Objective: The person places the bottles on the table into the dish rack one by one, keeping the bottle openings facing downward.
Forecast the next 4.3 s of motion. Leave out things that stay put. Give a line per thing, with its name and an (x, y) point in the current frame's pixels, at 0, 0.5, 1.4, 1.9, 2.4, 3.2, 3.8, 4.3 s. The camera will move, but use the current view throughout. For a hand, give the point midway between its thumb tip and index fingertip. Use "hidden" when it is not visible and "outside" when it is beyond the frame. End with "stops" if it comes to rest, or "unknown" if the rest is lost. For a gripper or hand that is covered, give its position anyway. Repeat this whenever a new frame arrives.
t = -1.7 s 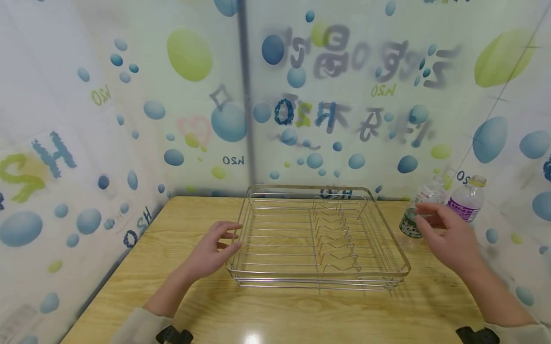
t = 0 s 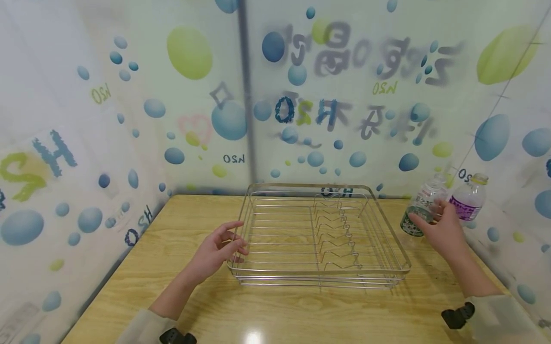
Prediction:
clear plastic bottle with green label: (417, 218) (417, 216) (409, 199) (390, 197) (368, 200) (336, 215) (326, 223) (320, 218)
left hand: (239, 233) (238, 233) (238, 233) (238, 234) (241, 229) (291, 213) (304, 223) (289, 221)
right hand: (422, 206) (419, 205) (405, 193) (382, 191) (358, 197) (327, 216) (314, 226) (334, 218)

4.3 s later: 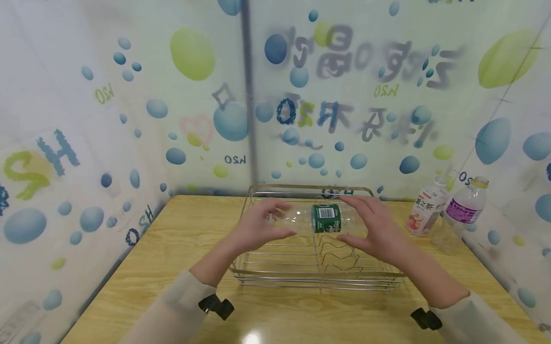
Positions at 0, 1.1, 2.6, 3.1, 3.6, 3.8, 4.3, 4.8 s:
clear plastic bottle with green label: (321, 219) (317, 209) (313, 204) (317, 201) (318, 195) (316, 188) (306, 174) (297, 168)
left hand: (290, 222) (300, 220) (302, 214) (273, 216) (237, 227) (240, 229) stops
right hand: (335, 219) (331, 190) (314, 199) (318, 196) (318, 188) (317, 182) (307, 167) (298, 161)

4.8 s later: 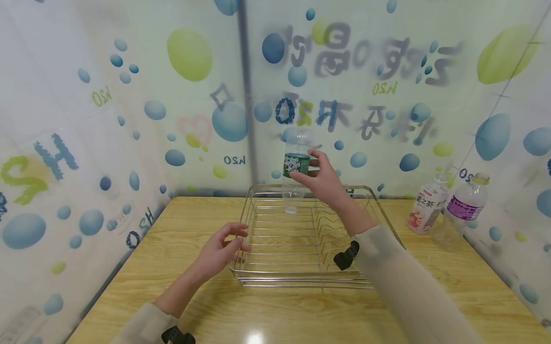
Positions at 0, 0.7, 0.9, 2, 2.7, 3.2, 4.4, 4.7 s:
clear plastic bottle with green label: (296, 167) (280, 168) (278, 169) (266, 192) (269, 191) (266, 191) (261, 192) (262, 193)
right hand: (297, 160) (279, 161) (277, 163) (266, 185) (268, 188) (266, 192) (266, 191) (270, 176)

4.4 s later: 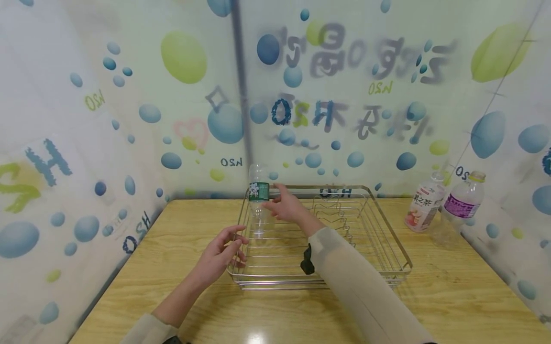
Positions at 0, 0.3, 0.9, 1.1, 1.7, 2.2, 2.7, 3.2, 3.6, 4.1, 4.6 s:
right hand: (264, 193) (267, 177) (303, 170) (325, 177) (384, 190) (444, 200) (478, 204) (467, 210) (454, 222) (448, 226) (447, 226)

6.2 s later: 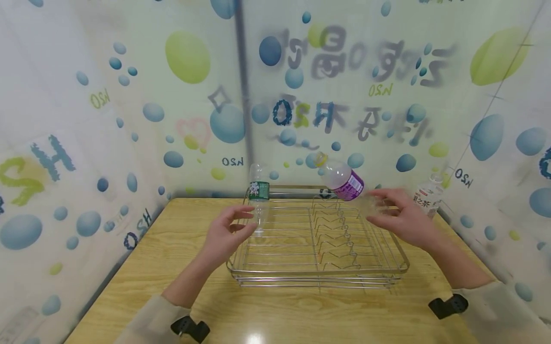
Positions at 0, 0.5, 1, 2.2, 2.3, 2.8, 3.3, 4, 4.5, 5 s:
clear plastic bottle with purple label: (354, 190) (324, 211) (321, 221) (313, 218) (314, 218) (310, 208) (303, 199) stops
left hand: (250, 217) (280, 207) (286, 220) (295, 222) (296, 223) (296, 222) (293, 213) (295, 210) (292, 213) (257, 212)
right hand: (363, 205) (339, 219) (338, 220) (342, 202) (340, 199) (321, 183) (311, 194) (301, 200) stops

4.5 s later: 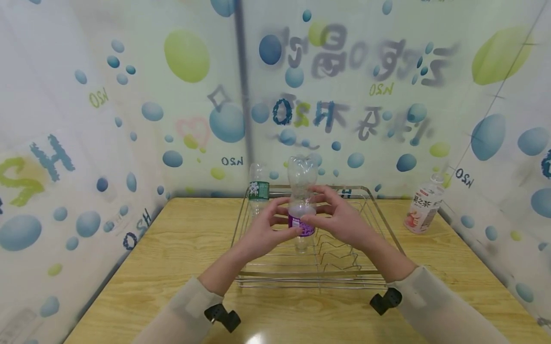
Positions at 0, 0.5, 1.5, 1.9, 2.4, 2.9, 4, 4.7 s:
clear plastic bottle with purple label: (302, 202) (304, 201) (305, 190) (300, 180) (291, 170) (284, 171) (280, 187) (280, 193)
left hand: (293, 213) (257, 212) (239, 234) stops
right hand: (300, 203) (303, 203) (302, 190) (296, 176) (288, 166) (281, 166) (278, 182) (277, 188)

